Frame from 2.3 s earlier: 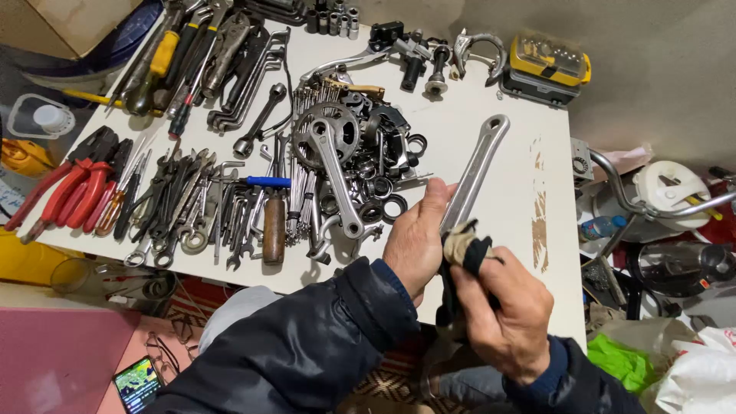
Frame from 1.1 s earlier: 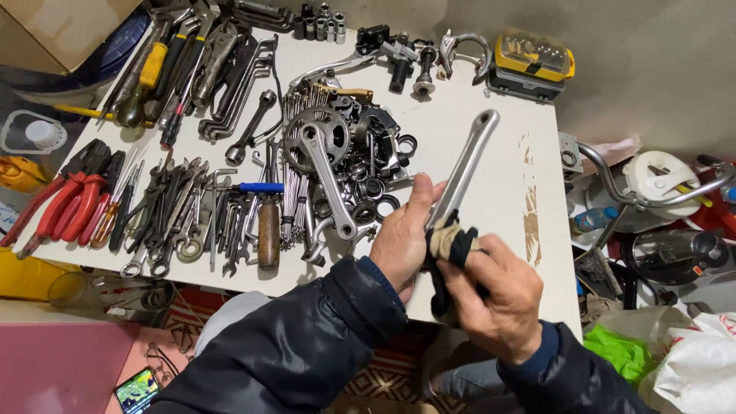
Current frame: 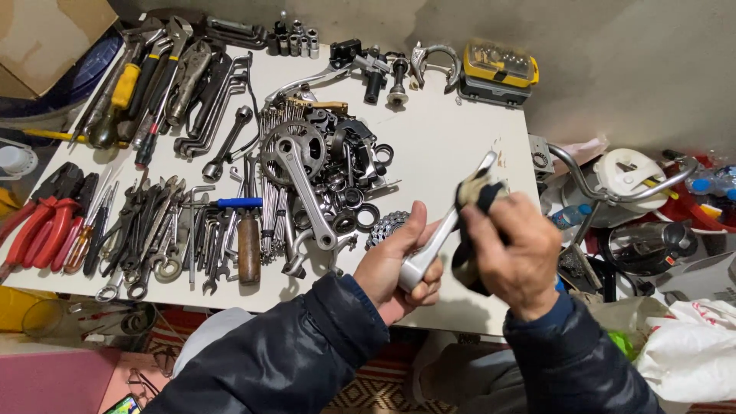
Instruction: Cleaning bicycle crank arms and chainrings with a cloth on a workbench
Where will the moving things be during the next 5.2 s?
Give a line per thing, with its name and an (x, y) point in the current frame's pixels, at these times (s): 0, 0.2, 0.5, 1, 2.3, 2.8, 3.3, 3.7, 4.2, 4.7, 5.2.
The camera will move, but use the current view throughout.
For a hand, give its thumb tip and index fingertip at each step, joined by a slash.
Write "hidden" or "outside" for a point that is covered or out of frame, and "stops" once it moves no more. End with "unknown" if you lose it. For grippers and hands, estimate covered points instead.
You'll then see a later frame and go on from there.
silver bicycle crank arm: (443, 230) (447, 205) (440, 230) (443, 232) (461, 241) (470, 245) (460, 241) (444, 229) (453, 243) (463, 256) (464, 260)
black and beige striped cloth: (476, 205) (438, 247) (471, 204) (476, 200) (498, 204) (497, 229) (492, 228) (493, 206) (490, 188) (490, 265) (492, 269)
left hand: (418, 200)/(463, 225) (411, 192)/(451, 226) (419, 205)/(458, 228) (422, 209)/(460, 231) (461, 259)/(470, 240) (467, 272)/(471, 250) (453, 267)/(454, 250) (439, 247)/(436, 239) (448, 262)/(454, 251) (454, 278)/(469, 276) (457, 285)/(475, 273)
right hand: (468, 206)/(476, 223) (423, 257)/(441, 277) (467, 207)/(481, 231) (468, 199)/(473, 215) (507, 192)/(501, 187) (513, 179)/(499, 185) (516, 187)/(506, 210) (528, 195)/(518, 203) (491, 209)/(483, 190) (498, 190)/(490, 211) (504, 194)/(513, 228)

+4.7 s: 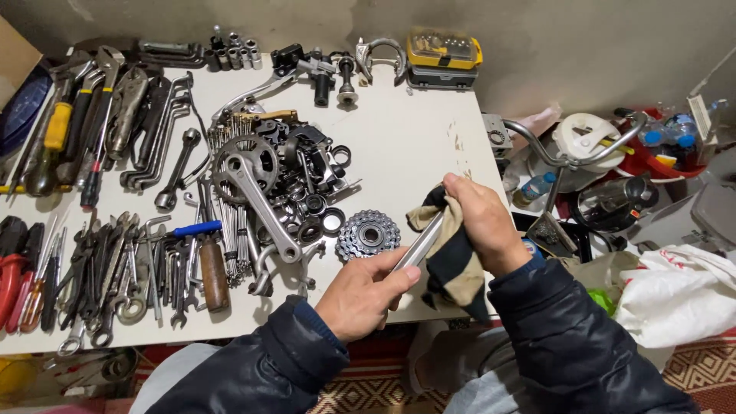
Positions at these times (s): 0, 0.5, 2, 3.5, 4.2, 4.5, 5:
silver bicycle crank arm: (421, 247) (422, 252) (412, 255) (386, 236) (375, 267) (370, 268) (405, 189)
black and beige striped cloth: (452, 251) (452, 255) (458, 266) (453, 238) (411, 208) (403, 220) (386, 238)
left hand: (414, 271)/(431, 267) (418, 278)/(435, 263) (389, 262)/(402, 260) (353, 219)/(380, 239) (357, 211)/(400, 254) (347, 212)/(387, 242) (343, 214)/(387, 245)
right hand: (449, 177)/(443, 198) (451, 180)/(466, 212) (444, 198)/(449, 225) (451, 253)/(463, 208) (396, 220)/(413, 207) (385, 229)/(396, 216) (374, 251)/(382, 237)

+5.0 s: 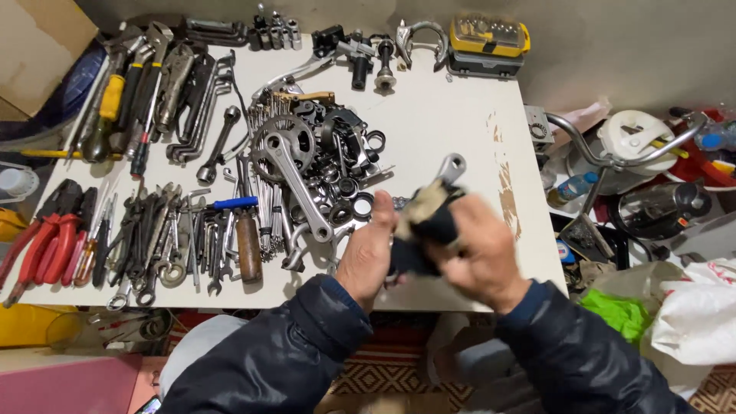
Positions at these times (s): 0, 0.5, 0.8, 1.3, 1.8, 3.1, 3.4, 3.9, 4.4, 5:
silver bicycle crank arm: (447, 176) (420, 229) (436, 237) (454, 234) (442, 234) (457, 240) (446, 264) (454, 242) (448, 241) (449, 229)
black and beige striped cloth: (424, 224) (464, 187) (489, 197) (505, 185) (500, 200) (517, 184) (487, 237) (499, 192) (491, 199) (518, 191)
left hand: (383, 196)/(423, 232) (435, 232)/(436, 248) (432, 249)/(431, 236) (444, 251)/(446, 234) (429, 246)/(433, 232) (443, 242)/(456, 244) (441, 273)/(441, 262) (443, 257)/(446, 239) (434, 246)/(438, 234) (435, 230)/(442, 226)
right hand: (411, 236)/(420, 222) (452, 198)/(465, 170) (468, 205)/(468, 176) (489, 179)/(491, 156) (486, 206)/(485, 170) (515, 163)/(514, 149) (466, 248)/(465, 244) (472, 190)/(477, 166) (476, 195)/(472, 177) (490, 198)/(499, 172)

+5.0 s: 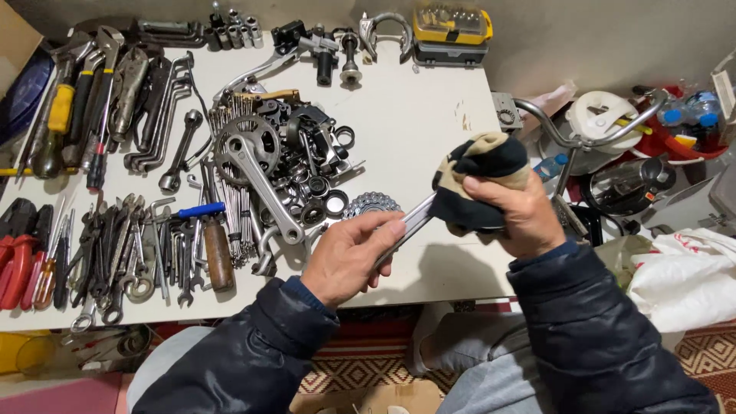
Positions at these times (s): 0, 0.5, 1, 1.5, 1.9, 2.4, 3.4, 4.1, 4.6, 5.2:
silver bicycle crank arm: (414, 221) (420, 226) (408, 173) (412, 222) (417, 215) (410, 226) (414, 174) (414, 175) (391, 206) (401, 212)
black and beige striped cloth: (478, 178) (478, 171) (416, 211) (471, 165) (493, 157) (453, 167) (394, 219) (397, 214) (468, 184) (465, 220)
left hand: (400, 223)/(408, 218) (389, 203)/(413, 228) (380, 206)/(396, 227) (394, 218)/(411, 240) (397, 218)/(404, 241) (399, 215)/(418, 223) (380, 209)/(398, 217) (382, 203)/(404, 212) (377, 206)/(394, 206) (385, 212)/(397, 209)
right hand: (451, 187)/(459, 161) (460, 161)/(464, 145) (411, 195)/(409, 174) (449, 160)/(455, 138) (476, 144)/(485, 124) (422, 179)/(445, 144) (369, 240)/(386, 224) (377, 230)/(376, 211) (478, 177)/(471, 152) (496, 187)/(524, 146)

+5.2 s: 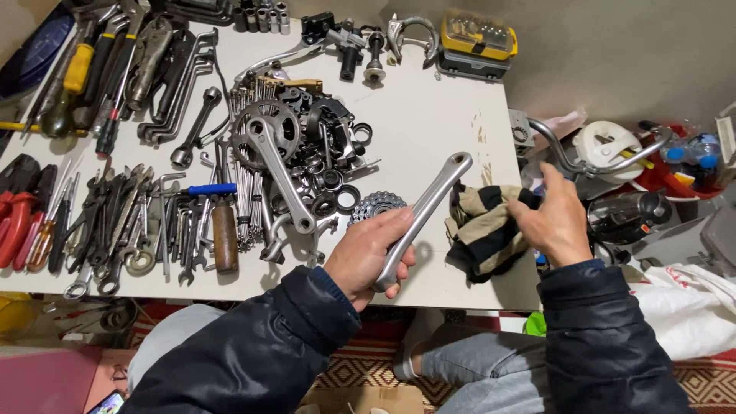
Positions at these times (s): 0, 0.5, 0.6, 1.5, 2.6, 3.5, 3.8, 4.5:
silver bicycle crank arm: (423, 214) (424, 216) (426, 216) (427, 229) (448, 233) (429, 248) (443, 240) (441, 239)
black and beige striped cloth: (486, 229) (514, 206) (521, 196) (462, 191) (493, 205) (475, 201) (489, 211) (483, 207)
left hand: (409, 212)/(418, 211) (408, 215)/(417, 210) (412, 216)/(421, 210) (429, 237)/(427, 220) (448, 253)/(451, 234) (429, 234)/(439, 217) (442, 261)/(447, 231) (435, 262)/(441, 239)
right hand: (513, 201)/(544, 165) (511, 187)/(517, 182) (539, 175)/(536, 172) (439, 201)/(460, 159) (497, 168)/(479, 167) (472, 195)/(478, 165) (504, 157)/(474, 169) (485, 173)/(476, 180)

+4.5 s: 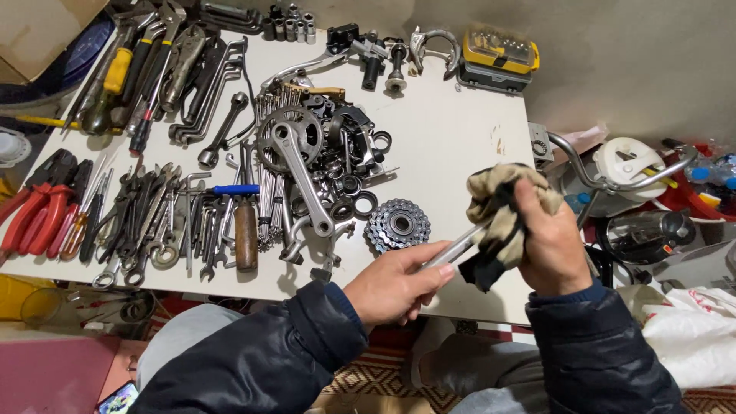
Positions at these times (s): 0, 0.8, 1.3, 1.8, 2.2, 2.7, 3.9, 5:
silver bicycle crank arm: (457, 247) (451, 246) (454, 247) (433, 257) (455, 234) (432, 247) (426, 235) (476, 157)
black and beige striped cloth: (503, 216) (500, 239) (518, 213) (478, 261) (513, 200) (467, 211) (476, 195) (453, 210)
left hand: (450, 270)/(456, 247) (435, 249)/(429, 266) (439, 246)/(444, 258) (412, 251)/(400, 264) (441, 232)/(449, 252) (426, 222)/(441, 250) (403, 197)/(433, 272) (412, 191)/(429, 252)
right hand: (503, 184)/(495, 190) (499, 232)/(478, 213) (509, 200)/(501, 187) (458, 259)/(465, 254) (562, 167)/(515, 155) (458, 184)/(448, 190) (463, 164)/(460, 175) (421, 193)/(427, 196)

